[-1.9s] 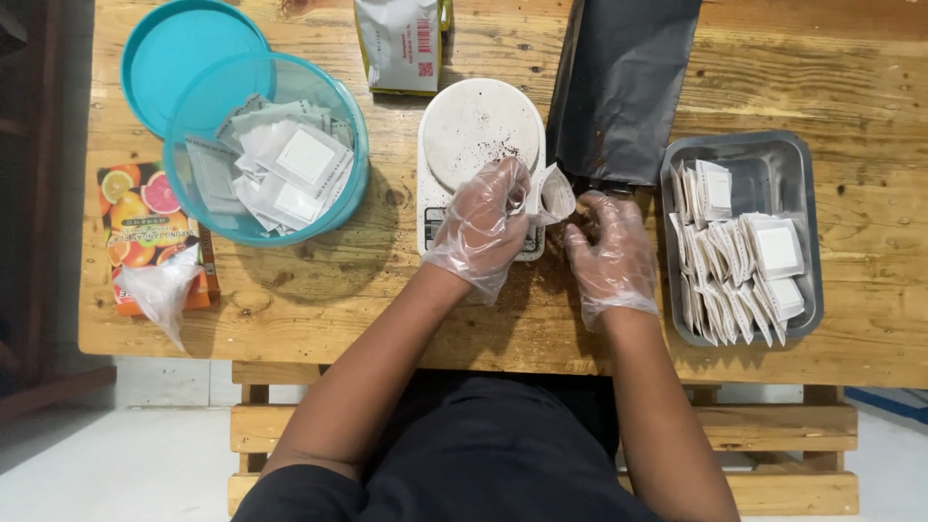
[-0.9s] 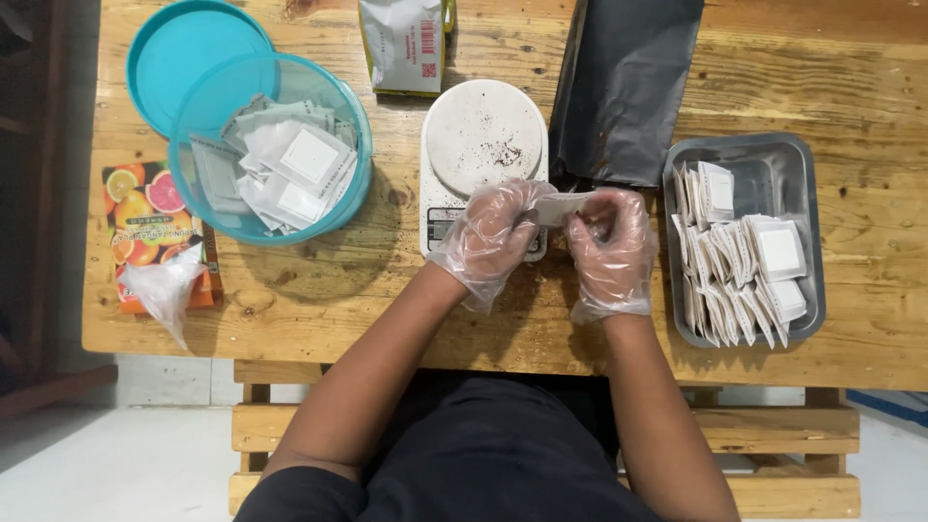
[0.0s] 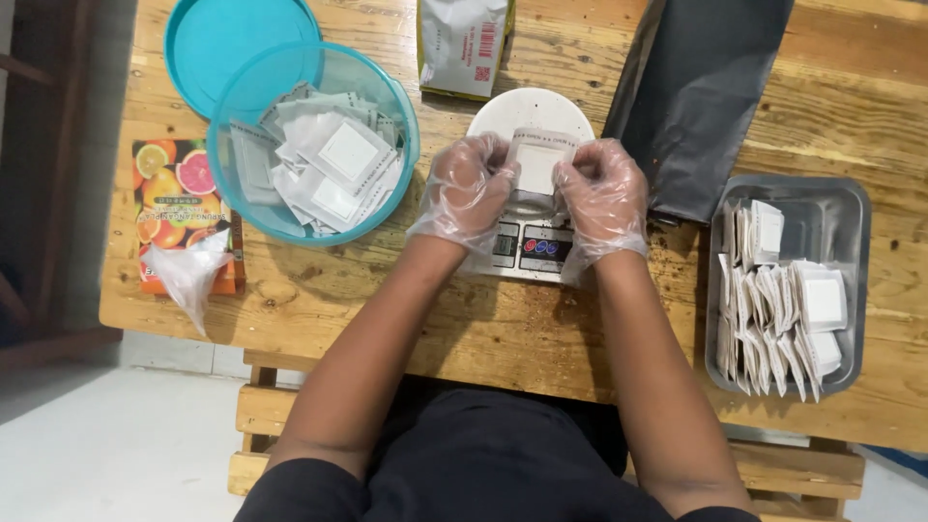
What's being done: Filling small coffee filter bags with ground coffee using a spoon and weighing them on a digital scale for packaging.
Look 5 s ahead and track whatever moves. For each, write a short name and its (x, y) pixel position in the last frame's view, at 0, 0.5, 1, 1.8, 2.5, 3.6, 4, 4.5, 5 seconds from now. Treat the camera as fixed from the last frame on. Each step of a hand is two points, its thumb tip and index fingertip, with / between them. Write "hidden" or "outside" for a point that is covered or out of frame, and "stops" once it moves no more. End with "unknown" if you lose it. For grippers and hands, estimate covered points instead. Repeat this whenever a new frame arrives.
white paper coffee filter bag: (539, 162) (531, 161) (531, 161) (532, 162) (560, 189) (581, 228) (577, 225) (582, 229) (590, 230)
long metal spoon: hidden hidden hidden hidden hidden (616, 219) (615, 213) (645, 220) (646, 244)
left hand: (516, 164)/(520, 163) (499, 164)/(496, 147) (490, 190)/(486, 173) (502, 178)/(494, 147) (543, 215)/(547, 213) (566, 249)/(566, 239) (559, 244)/(561, 233) (561, 247)/(561, 236) (575, 252)/(569, 241)
right hand: (563, 166)/(571, 159) (571, 172)/(579, 151) (582, 196)/(593, 179) (554, 186)/(562, 170) (558, 218)/(581, 201) (614, 233)/(629, 242) (606, 236)/(616, 241) (639, 243)/(640, 236) (656, 286)/(650, 272)

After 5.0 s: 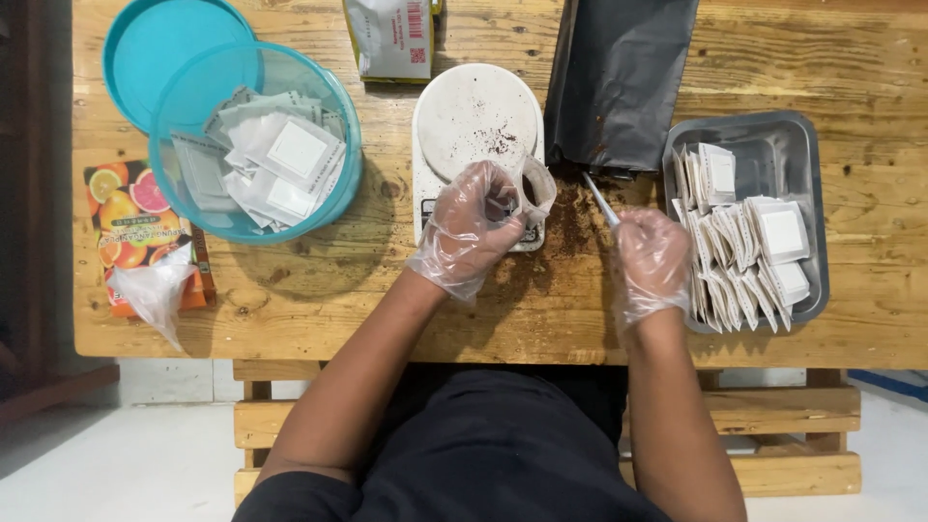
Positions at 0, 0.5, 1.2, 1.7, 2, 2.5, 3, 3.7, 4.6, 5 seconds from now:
white paper coffee filter bag: (535, 188) (531, 183) (535, 177) (527, 175) (537, 184) (551, 194) (531, 186) (481, 144) (468, 136) (468, 136)
long metal spoon: (599, 199) (615, 224) (589, 213) (634, 223) (599, 191) hidden hidden hidden hidden hidden
left hand: (521, 211)/(513, 200) (519, 205)/(504, 197) (547, 196)/(504, 195) (535, 198)/(495, 193) (525, 203)/(513, 197) (536, 206)/(542, 180) (510, 204)/(527, 182) (463, 150)/(463, 146) (432, 157)/(426, 143) (433, 165)/(427, 152)
right hand: (614, 238)/(607, 226) (666, 268)/(659, 253) (649, 272)/(624, 256) (719, 292)/(681, 261) (591, 221)/(592, 189) (547, 213)/(560, 182) (536, 208)/(554, 181) (500, 150)/(506, 146) (521, 151)/(523, 148) (521, 160)/(524, 155)

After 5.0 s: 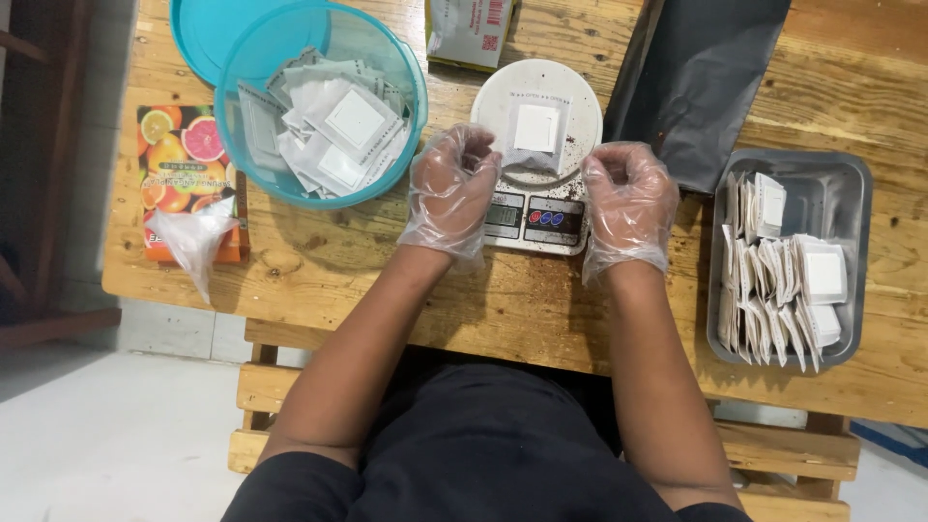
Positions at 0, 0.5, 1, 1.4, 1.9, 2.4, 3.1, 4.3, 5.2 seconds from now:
white paper coffee filter bag: (535, 132) (535, 132) (538, 122) (537, 120) (559, 139) (671, 174) (801, 219) (847, 203) (799, 210)
left hand: (497, 154)/(493, 140) (497, 152)/(493, 139) (511, 125)/(507, 106) (519, 117)/(508, 87) (531, 130)/(543, 117) (647, 162)/(661, 155) (787, 198)/(802, 197) (829, 183)/(840, 188) (768, 217)/(774, 194)
right hand: (586, 162)/(590, 158) (583, 157)/(587, 155) (567, 141)/(577, 128) (549, 148)/(570, 116) (566, 151)/(579, 126) (672, 186)/(685, 171) (782, 221)/(799, 223) (841, 224)/(848, 212) (810, 216)/(807, 206)

